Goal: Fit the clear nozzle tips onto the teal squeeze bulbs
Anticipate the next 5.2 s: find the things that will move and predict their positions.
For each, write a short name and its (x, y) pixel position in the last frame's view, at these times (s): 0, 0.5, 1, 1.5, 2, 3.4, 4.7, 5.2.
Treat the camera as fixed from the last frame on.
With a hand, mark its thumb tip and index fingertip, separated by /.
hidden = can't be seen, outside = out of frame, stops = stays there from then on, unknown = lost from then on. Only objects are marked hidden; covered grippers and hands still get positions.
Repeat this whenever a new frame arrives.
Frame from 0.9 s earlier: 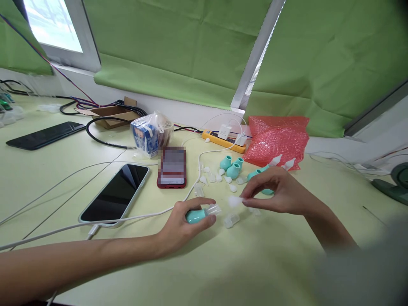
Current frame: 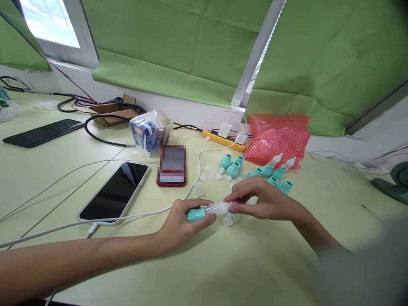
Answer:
teal squeeze bulb with clear tube: (196, 214) (196, 215) (194, 216) (195, 219) (193, 220) (259, 153) (249, 166) (249, 166)
translucent white nozzle tip: (224, 207) (220, 207) (220, 208) (219, 212) (217, 211) (277, 138) (258, 154) (258, 154)
left hand: (215, 216)/(214, 209) (215, 215)/(214, 211) (216, 216)/(215, 217) (217, 218)/(215, 222) (214, 220)/(214, 220) (207, 219)/(217, 215) (203, 223)/(216, 220) (212, 241)/(229, 232)
right hand: (231, 212)/(222, 207) (227, 210)/(219, 205) (228, 212)/(219, 205) (225, 214)/(217, 211) (223, 216)/(216, 211) (281, 133)/(280, 139) (229, 200)/(225, 201) (241, 225)/(234, 219)

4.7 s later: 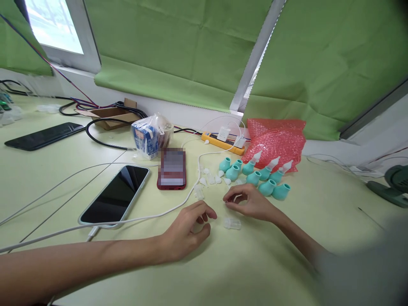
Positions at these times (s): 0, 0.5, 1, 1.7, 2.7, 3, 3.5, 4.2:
clear plastic tube: (232, 224) (231, 224) (209, 215) (205, 211) (204, 210) (204, 211) (205, 213) (208, 215)
left hand: (204, 226)/(216, 222) (212, 243)/(229, 234) (215, 216)/(215, 214) (213, 214)/(212, 209) (212, 212)/(211, 207) (213, 213)/(211, 207) (214, 214)/(213, 211) (215, 220)/(214, 215)
right hand: (229, 203)/(225, 204) (240, 227)/(234, 222) (218, 221)/(210, 214) (219, 215)/(207, 210) (220, 212)/(208, 203) (216, 215)/(208, 206) (215, 221)/(208, 210) (214, 217)/(210, 220)

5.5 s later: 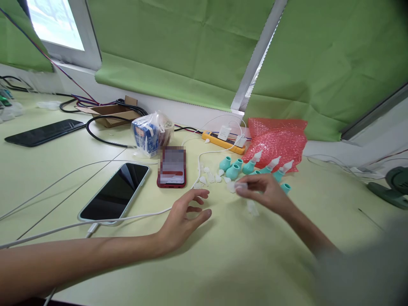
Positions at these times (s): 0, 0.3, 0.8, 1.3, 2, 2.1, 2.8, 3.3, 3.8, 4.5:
teal squeeze bulb: (254, 174) (254, 174) (252, 178) (207, 211) (202, 224) (201, 220) (202, 221) (201, 220) (196, 217) (196, 218)
translucent white nozzle tip: (231, 188) (231, 188) (231, 188) (231, 188) (231, 188) (231, 188) (231, 188) (232, 187) (228, 199) (223, 204)
clear plastic tube: (240, 186) (264, 166) (260, 172) (231, 203) (224, 217) (222, 213) (218, 218) (219, 213) (216, 210) (214, 210)
left hand: (210, 211)/(211, 196) (204, 215)/(211, 208) (201, 219)/(211, 215) (216, 220)/(214, 194) (216, 227)/(215, 221) (216, 225)/(216, 219) (217, 226)/(216, 218) (218, 223)/(219, 214) (214, 219)/(212, 219) (213, 218)/(212, 218)
right hand: (237, 191)/(237, 190) (266, 169)/(261, 165) (257, 173)/(261, 175) (225, 204)/(219, 195) (218, 216)/(230, 227) (216, 213)/(228, 225) (215, 210)/(228, 232) (227, 186)/(228, 189) (229, 202)/(225, 195) (226, 207)/(226, 206)

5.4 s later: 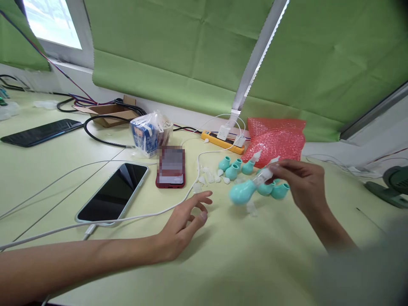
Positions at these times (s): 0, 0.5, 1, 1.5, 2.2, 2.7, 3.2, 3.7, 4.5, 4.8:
teal squeeze bulb: (242, 193) (251, 177) stops
translucent white nozzle tip: (266, 173) (263, 166) (260, 163) stops
clear plastic tube: (259, 179) (259, 170) (256, 167) stops
clear plastic tube: (198, 192) (198, 192) (198, 192) (198, 192) (198, 192) (198, 192) (198, 192) (202, 200) (209, 214) (207, 207)
small clear plastic connector: (238, 182) (238, 182) (238, 182) hidden hidden hidden (239, 196) (231, 200) (213, 208) (213, 206)
left hand: (206, 212)/(213, 196) (208, 214)/(215, 216) (206, 222)/(214, 220) (203, 227)/(214, 225) (202, 228)/(213, 230) (202, 229)/(213, 231) (202, 229)/(213, 230) (204, 225)/(218, 206) (201, 221)/(213, 220) (206, 205)/(209, 201)
right hand: (268, 170)/(268, 171) (266, 163)/(267, 166) (262, 162)/(266, 160) (218, 200)/(211, 183) (218, 198)/(212, 186) (226, 193)/(219, 188) (240, 199)/(234, 198) (234, 200)/(231, 202) (215, 209)/(215, 206) (216, 207)/(216, 203)

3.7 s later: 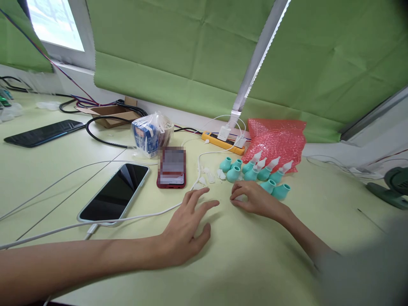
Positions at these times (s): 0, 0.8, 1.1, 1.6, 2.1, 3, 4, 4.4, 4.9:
clear plastic tube: (203, 200) (210, 214) (208, 207) (206, 207) (206, 209) (206, 209) (212, 215) (212, 217) (211, 204)
small clear plastic connector: (232, 200) (214, 208) (214, 206) (213, 206) (212, 209) (213, 210) (219, 213) (219, 217) (217, 204)
left hand: (205, 225)/(218, 206) (202, 221)/(214, 220) (206, 205)/(210, 201) (211, 209)/(210, 203) (212, 212)/(213, 206) (213, 211)/(213, 206) (216, 221)/(223, 214) (216, 223)/(221, 214) (208, 207)/(215, 196)
right hand: (234, 200)/(231, 203) (216, 209)/(216, 206) (217, 207)/(217, 203) (216, 209)/(217, 205) (215, 212)/(212, 209) (214, 215)/(210, 208) (216, 211)/(219, 226) (214, 216)/(219, 227) (232, 180)/(241, 163)

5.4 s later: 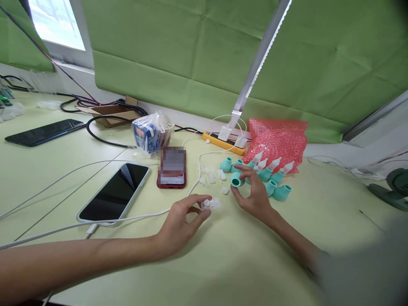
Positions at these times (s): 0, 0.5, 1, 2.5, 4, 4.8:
teal squeeze bulb: (237, 179) (232, 211) (227, 219) (197, 222) (217, 181) (213, 157)
translucent white nozzle tip: (225, 190) (225, 190) (225, 190) (226, 215) (232, 158) (219, 146)
clear plastic tube: (210, 204) (212, 211) (211, 218) (214, 218) (226, 167) (220, 157)
small clear plastic connector: (217, 203) (219, 211) (216, 218) hidden hidden hidden
left hand: (209, 210)/(212, 199) (213, 217)/(216, 210) (213, 222)/(217, 217) (215, 222)/(219, 226) (205, 206)/(208, 187) (199, 222)/(213, 216)
right hand: (233, 187)/(237, 180) (230, 208)/(223, 208) (225, 221)/(220, 219) (229, 223)/(222, 216) (230, 157)/(229, 161) (210, 171)/(209, 165)

